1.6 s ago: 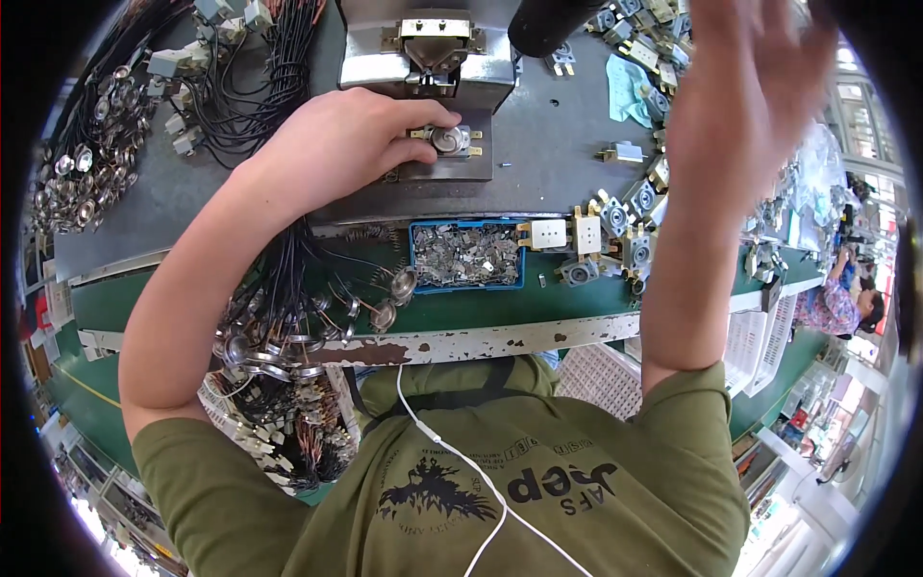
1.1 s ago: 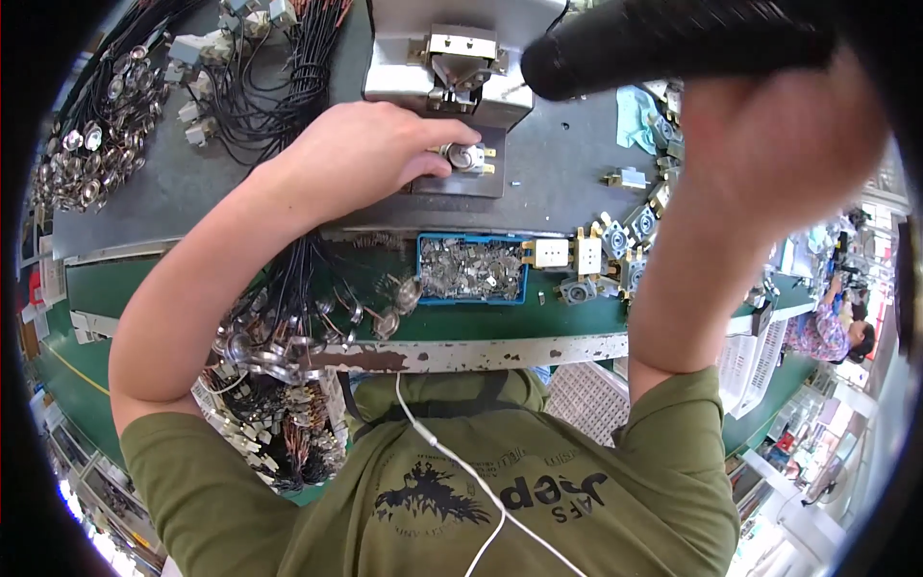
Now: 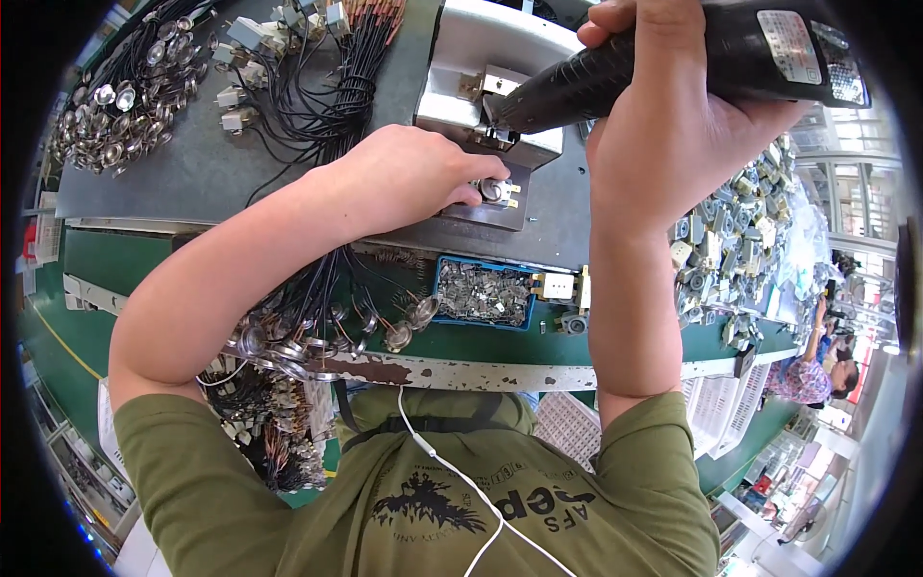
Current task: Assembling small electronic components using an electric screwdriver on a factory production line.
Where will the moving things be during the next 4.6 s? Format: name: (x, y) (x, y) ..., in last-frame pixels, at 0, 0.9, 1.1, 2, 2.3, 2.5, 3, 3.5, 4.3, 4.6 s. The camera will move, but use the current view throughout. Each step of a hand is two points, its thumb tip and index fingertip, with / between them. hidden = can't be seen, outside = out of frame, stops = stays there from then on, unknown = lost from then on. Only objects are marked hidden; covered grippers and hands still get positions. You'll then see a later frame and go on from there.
black electric screwdriver: (685, 61) (652, 55) (647, 61) (654, 127) (656, 145) (647, 138) (634, 174) (705, 144) (709, 64) (701, 59)
left hand: (473, 196)/(494, 176) (471, 195)/(495, 178) (470, 201)/(490, 176) (471, 194)/(491, 170) (472, 191)/(495, 169) (473, 193)/(490, 166) (473, 205)/(499, 191) (483, 315)/(487, 311) (496, 313)/(502, 303) (491, 312)/(503, 303)
right hand: outside outside outside (606, 46)/(610, 48) (595, 61)/(604, 50) (594, 77)/(608, 59) (665, 57)/(669, 37) (757, 80)/(748, 60) (697, 4)/(731, 8) (688, 1)/(745, 0)

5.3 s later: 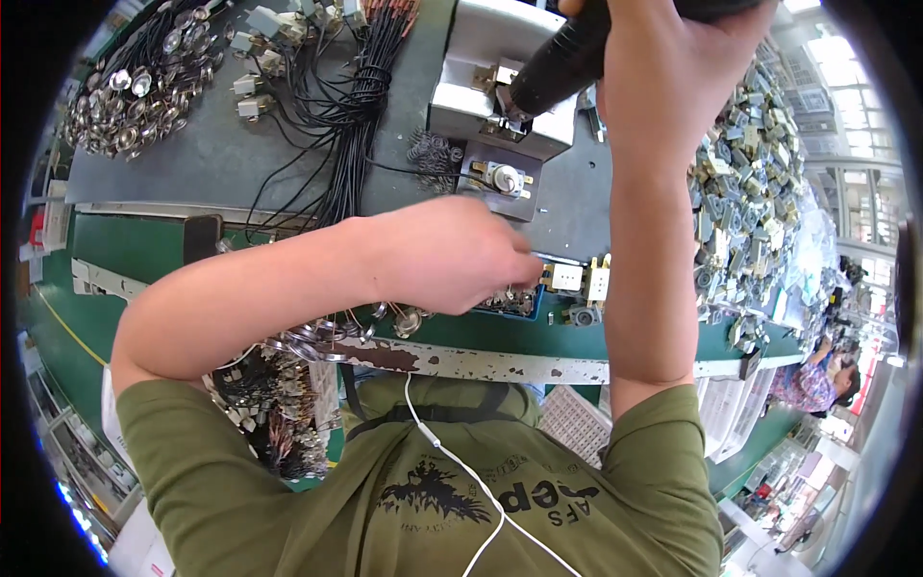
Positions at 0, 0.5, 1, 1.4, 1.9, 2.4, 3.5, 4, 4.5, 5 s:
black electric screwdriver: (598, 32) (648, 115) (603, 91) (598, 93) (580, 83) (531, 104) (717, 139) (610, 88) stops
thermostat with metal disc and black lead: (503, 177) (503, 177) (503, 177) (503, 177) (503, 177) (503, 177) (483, 201) (271, 31) (258, 29) hidden
gray thermostat housing with brass tabs: hidden hidden hidden hidden hidden hidden hidden (632, 235) (570, 218) (589, 220)
left hand: (491, 279)/(504, 276) (478, 193)/(473, 179) (456, 189)/(457, 180) (457, 190)/(461, 179) (459, 189)/(462, 180) (472, 181)/(466, 156) (471, 206)/(497, 183) (231, 28)/(238, 7) (403, 178)/(406, 161) (399, 159)/(405, 151)
right hand: outside (603, 9)/outside (580, 17)/outside (570, 41)/(708, 0) (538, 23)/outside (496, 8)/outside (737, 84)/(757, 69) (634, 226)/(635, 193) (566, 219)/(554, 174) (543, 223)/(548, 171)

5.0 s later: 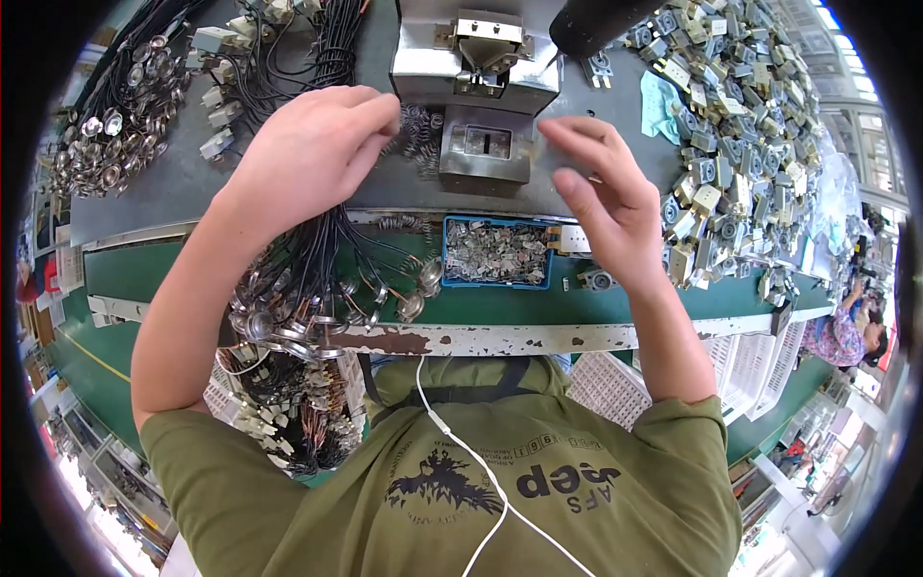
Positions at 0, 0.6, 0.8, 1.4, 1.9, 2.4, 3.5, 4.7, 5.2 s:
gray thermostat housing with brass tabs: (594, 176) (503, 144) (487, 134) (498, 140) stops
round metal bellows with black lead: hidden hidden hidden hidden hidden (535, 239) (533, 228) (537, 164) (517, 203)
small coil spring: hidden (384, 114) (377, 107) (349, 84) (335, 78) (347, 94) (486, 135) hidden hidden
left hand: (378, 137)/(383, 128) (377, 133)/(378, 112) (373, 122)/(372, 102) (343, 106)/(347, 78) (337, 92)/(342, 64) (353, 105)/(356, 81) (474, 145)/(477, 131) (439, 170)/(440, 154) (427, 185)/(441, 172)
right hand: (544, 184)/(540, 126) (519, 167)/(515, 130) (505, 161)/(503, 138) (500, 161)/(497, 137) (371, 293)/(333, 275) (461, 265)/(473, 229) (507, 248)/(504, 192) (531, 180)/(526, 137) (505, 210)/(492, 188)

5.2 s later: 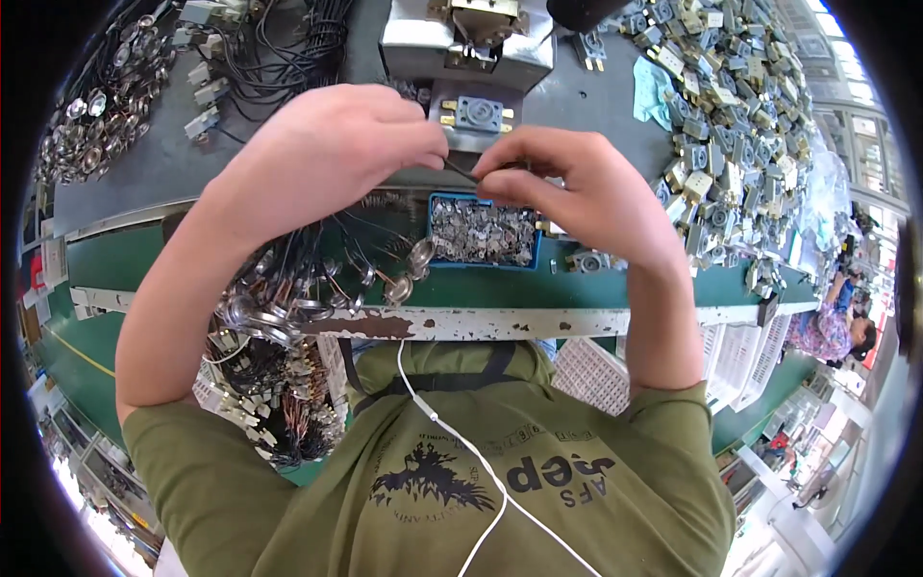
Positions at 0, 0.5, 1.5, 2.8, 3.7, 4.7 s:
black electric screwdriver: (584, 12) (584, 12) (584, 12) outside (685, 19) (595, 40)
round metal bellows with black lead: (505, 179) (481, 176) (479, 113) stops
left hand: (411, 159)/(426, 146) (435, 173)/(423, 148) (459, 133)/(471, 106) (457, 133)/(471, 101) stops
right hand: (492, 186)/(479, 165) (488, 177)/(464, 139) (736, 103)/(745, 40) unknown

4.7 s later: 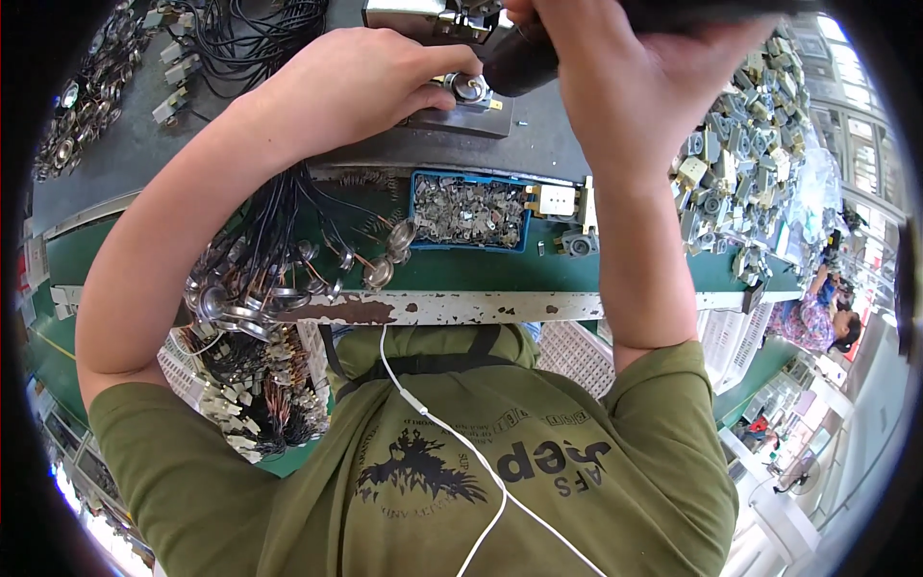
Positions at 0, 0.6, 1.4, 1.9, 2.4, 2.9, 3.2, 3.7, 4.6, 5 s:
black electric screwdriver: (606, 17) (709, 7) outside (682, 5) outside outside outside outside (687, 19) outside
gray thermostat housing with brass tabs: (470, 92) (470, 92) (470, 92) (470, 92) (470, 92) (470, 92) (470, 92) (470, 92) (461, 118) hidden
round metal bellows with black lead: (469, 88) (469, 88) (469, 88) (469, 88) (469, 88) (469, 88) (469, 88) (469, 88) (454, 115) hidden
left hand: (445, 100)/(466, 70) (457, 231)/(459, 229) (474, 236)/(479, 216) (437, 92)/(426, 77) (431, 105)/(425, 94) (430, 107)/(425, 97) (430, 104)/(428, 95) (430, 104)/(427, 84) (440, 131)/(473, 105) outside

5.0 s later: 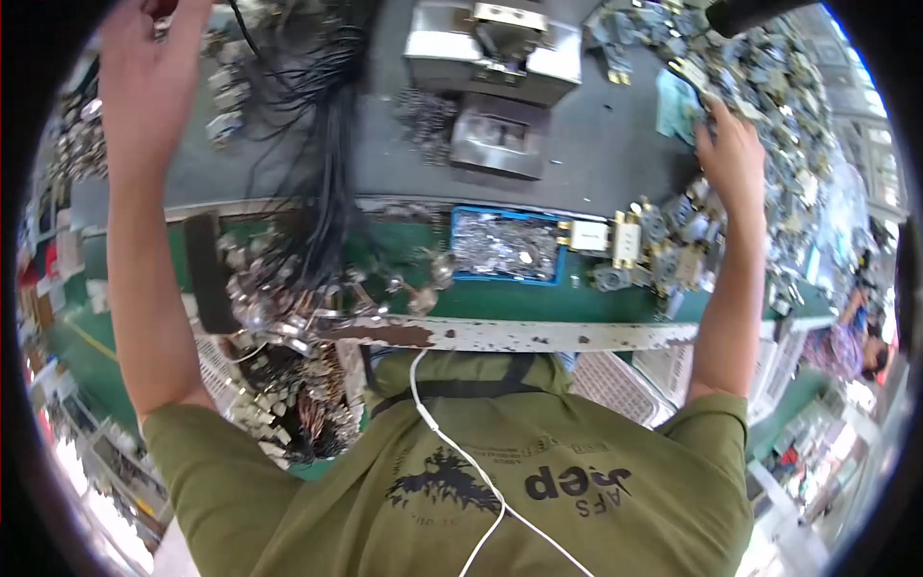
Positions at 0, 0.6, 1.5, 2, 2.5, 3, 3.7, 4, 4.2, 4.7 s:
gray thermostat housing with brass tabs: hidden (703, 115) (538, 152) (474, 126) (467, 129) (480, 129) (500, 130) stops
round metal bellows with black lead: hidden hidden hidden hidden hidden hidden (385, 246) (487, 208) (576, 181) (569, 205)
small coil spring: hidden hidden (407, 132) (393, 83) (316, 135) (336, 140) (310, 136) (303, 189) (330, 135) hidden
left hand: outside (287, 159)/(276, 144) (386, 150)/(378, 127) (384, 94)/(397, 70) (308, 145)/(324, 125) (326, 152)/(340, 135) (294, 148)/(299, 129) (291, 194)/(296, 176) (323, 160)/(328, 137) (487, 133)/(492, 119)
right hand: (699, 119)/(704, 91) (704, 121)/(714, 82) (548, 179)/(543, 121) (496, 154)/(481, 125) (475, 165)/(461, 139) (509, 161)/(481, 140) (370, 247)/(386, 235) (423, 219)/(414, 184) (510, 181)/(491, 152) (535, 220)/(540, 156)

